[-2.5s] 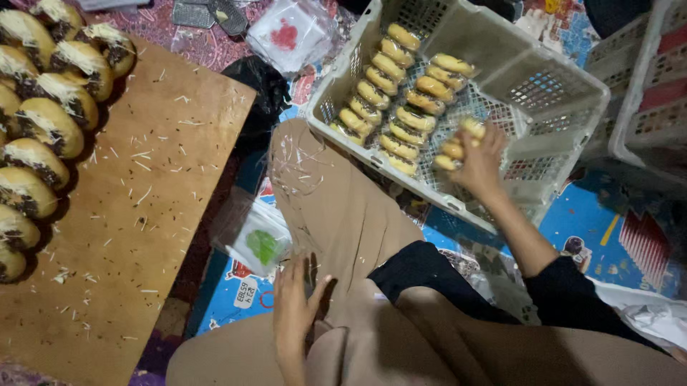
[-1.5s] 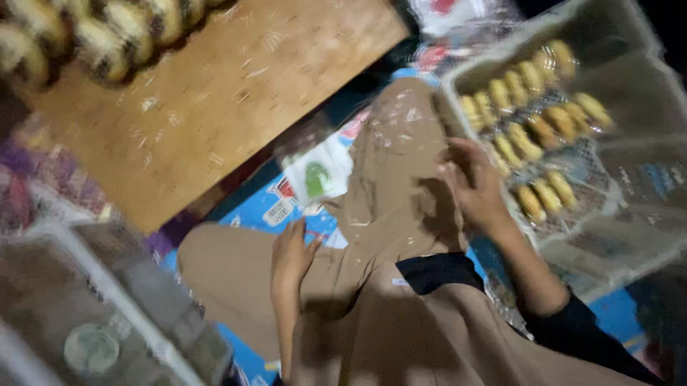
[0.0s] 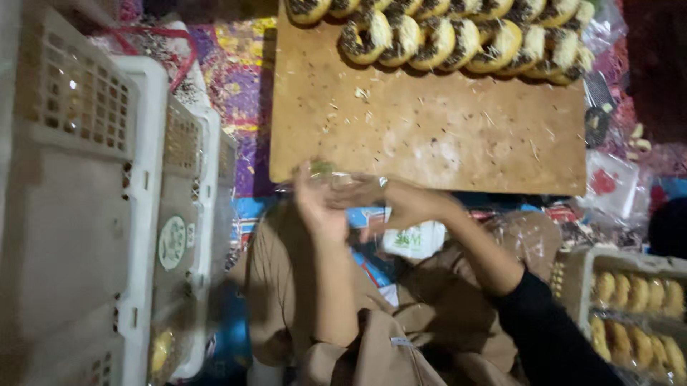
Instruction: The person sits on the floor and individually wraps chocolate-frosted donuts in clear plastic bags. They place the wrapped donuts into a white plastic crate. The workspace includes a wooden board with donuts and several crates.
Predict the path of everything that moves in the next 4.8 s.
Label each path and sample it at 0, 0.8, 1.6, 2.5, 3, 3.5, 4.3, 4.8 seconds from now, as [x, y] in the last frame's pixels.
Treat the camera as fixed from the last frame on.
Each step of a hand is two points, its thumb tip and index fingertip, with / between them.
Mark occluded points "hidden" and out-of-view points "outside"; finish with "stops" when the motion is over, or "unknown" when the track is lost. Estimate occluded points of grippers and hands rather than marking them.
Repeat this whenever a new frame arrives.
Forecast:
chocolate and cheese donut: [365, 38] [365, 203] [399, 229] [393, 229] [372, 219] [381, 220] [466, 297] [385, 339]
clear plastic bag with green logo: [338, 180] [304, 182] [393, 233] [395, 235] [380, 231] [394, 236] [468, 303] [385, 339]
left hand: [299, 161]/[316, 153] [263, 190]/[294, 154] [366, 223]/[394, 190] [404, 246]/[402, 196] [384, 233]/[389, 197] [401, 243]/[400, 203] [444, 326]/[445, 325] [357, 322]/[355, 322]
right hand: [367, 227]/[349, 196] [375, 230]/[390, 190] [392, 264]/[434, 230] [427, 249]/[430, 246] [473, 230]/[476, 228] [455, 252]/[489, 252] [455, 327]/[458, 314] [479, 240]/[478, 223]

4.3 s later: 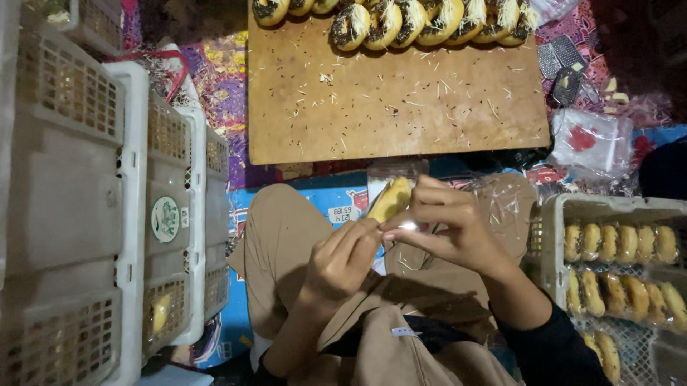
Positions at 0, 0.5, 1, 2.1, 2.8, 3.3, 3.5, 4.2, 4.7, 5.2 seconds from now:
chocolate and cheese donut: [390, 202] [323, 242] [311, 243] [338, 178] stops
chocolate and cheese donut: [350, 28] [350, 28] [350, 28] [350, 28] [350, 28] [341, 136] [336, 159] [386, 202] [387, 205] [353, 220]
clear plastic bag with green logo: [390, 204] [323, 242] [311, 244] [338, 178] stops
clear plastic bag with green logo: hidden hidden hidden [392, 211] [247, 168] [270, 141] [304, 154] [384, 202] [387, 208] [353, 221]
left hand: [380, 234]/[375, 227] [300, 233]/[295, 230] [290, 251]/[290, 258] [395, 193]/[391, 186] [219, 172]/[237, 161] [235, 158]/[258, 122] [269, 173]/[296, 133] [357, 210]/[351, 184] [394, 241]/[390, 228] [339, 252]/[346, 232]
right hand: [393, 237]/[392, 223] [444, 189]/[443, 174] [332, 241]/[332, 249] [406, 213]/[400, 207] [346, 49]/outside [344, 158]/[355, 116] [343, 186]/[354, 144] [389, 205]/[384, 195] [405, 226]/[395, 213] [403, 201]/[398, 190]

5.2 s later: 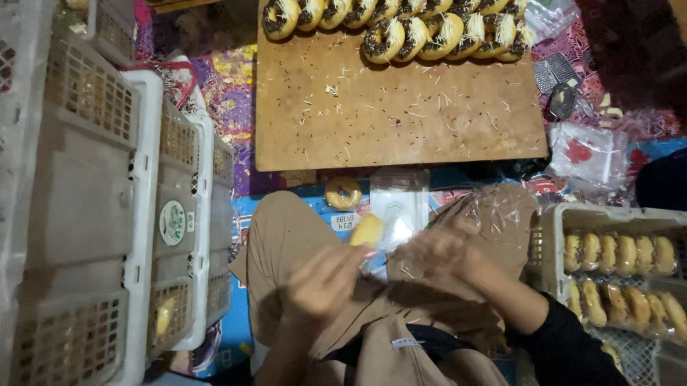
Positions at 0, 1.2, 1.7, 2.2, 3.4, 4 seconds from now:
chocolate and cheese donut: [366, 233] [346, 203] stops
chocolate and cheese donut: [383, 41] [383, 41] [383, 41] [377, 50] [358, 196] [394, 219]
clear plastic bag with green logo: [366, 233] [346, 203] stops
clear plastic bag with green logo: hidden [393, 229] [428, 174] [266, 192] [354, 198] [394, 220]
left hand: [352, 263]/[360, 244] [338, 207]/[322, 198] [445, 237]/[446, 216] [243, 191]/[262, 179] [357, 212]/[371, 200] [383, 246]/[379, 239]
right hand: [411, 217]/[407, 206] [396, 214]/[399, 212] [430, 204]/[436, 164] [382, 84]/[383, 20] [371, 207]/[383, 167] [404, 242]/[392, 226]

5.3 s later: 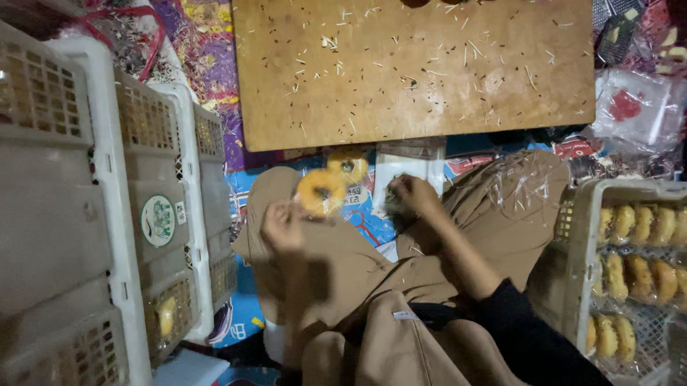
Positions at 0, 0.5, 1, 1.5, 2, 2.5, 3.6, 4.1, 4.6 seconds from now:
chocolate and cheese donut: [321, 192] [349, 164] [342, 167] stops
chocolate and cheese donut: outside outside outside outside outside outside [400, 216] [367, 208] [438, 296]
clear plastic bag with green logo: [321, 194] [349, 164] [341, 167] stops
clear plastic bag with green logo: hidden [394, 183] [394, 183] [395, 180] [473, 129] [279, 138] [366, 180] [360, 185] [431, 278]
left hand: [295, 201]/[293, 205] [377, 169]/[354, 153] [374, 171]/[361, 152] [372, 168]/[362, 151] [475, 186]/[487, 155] [253, 133]/[260, 131] [322, 177]/[336, 136] [362, 190]/[375, 135] [413, 218]/[417, 213]
right hand: [395, 186]/[400, 187] [409, 166]/[408, 163] [418, 163]/[416, 148] [396, 168]/[400, 166] [448, 167]/[453, 140] [410, 17]/outside [386, 209]/[419, 162] [410, 212]/[407, 163] [437, 241]/[425, 224]

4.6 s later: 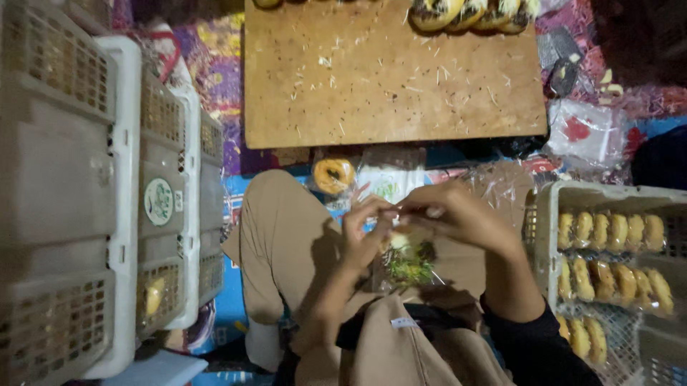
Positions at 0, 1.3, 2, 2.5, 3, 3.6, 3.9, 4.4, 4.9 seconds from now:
chocolate and cheese donut: hidden hidden hidden [298, 303] [314, 318] [680, 340] [643, 356] [628, 346] [628, 346]
chocolate and cheese donut: hidden hidden hidden [289, 290] [306, 302] outside [659, 354] [647, 347] [647, 347]
chocolate and cheese donut: [333, 175] [333, 175] [309, 226] [285, 278] [295, 287] outside [665, 355] [645, 346] [656, 348]
chocolate and cheese donut: [408, 255] [310, 238] [334, 181] [274, 259] [294, 267] outside [685, 355] [663, 344] [684, 356]
clear plastic bag with green logo: [408, 257] [311, 240] [334, 182] hidden hidden hidden hidden hidden hidden
left hand: [394, 213]/[398, 209] [283, 255]/[282, 258] [336, 169]/[332, 178] [321, 320]/[266, 269] [337, 328]/[270, 277] [432, 273]/[428, 233] [416, 253]/[422, 230] [397, 249]/[400, 233] [397, 251]/[398, 238]
right hand: [412, 225]/[402, 210] [332, 238]/[338, 251] [335, 180]/[353, 175] [316, 320]/[296, 250] [311, 332]/[282, 285] [645, 354]/[683, 340] [609, 359]/[662, 348] [659, 337]/[666, 342] [622, 383]/[588, 368]

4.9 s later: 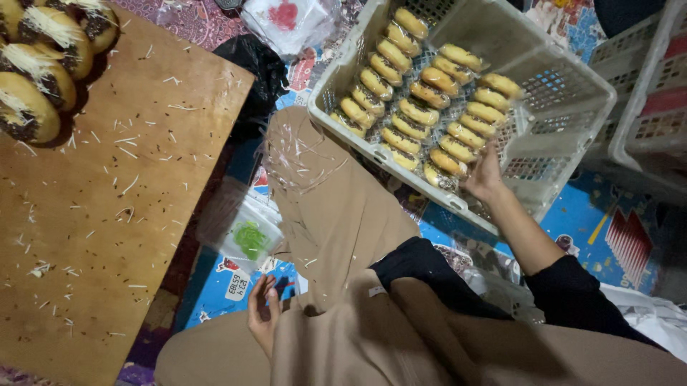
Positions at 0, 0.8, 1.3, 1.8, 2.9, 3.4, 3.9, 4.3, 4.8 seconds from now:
chocolate and cheese donut: [27, 108] [27, 108] [27, 108] [27, 108] [140, 293] [136, 328] [203, 286] [200, 301] outside
clear plastic bag with green logo: [246, 234] [246, 234] [237, 238] [166, 209] [92, 335] [110, 361] [189, 319] [180, 343] outside
left hand: [271, 290]/[263, 277] [240, 257]/[209, 262] [244, 258]/[215, 265] [231, 255]/[176, 248] outside/[41, 352] outside/[63, 355] [198, 328]/[177, 329] outside outside
right hand: [493, 144]/[474, 149] [231, 245]/[211, 246] [220, 236]/[219, 230] [215, 234]/[162, 228] [126, 348]/[67, 301] outside/[39, 374] [204, 350]/[155, 340] [193, 382]/[152, 385] [182, 310]/[149, 319]

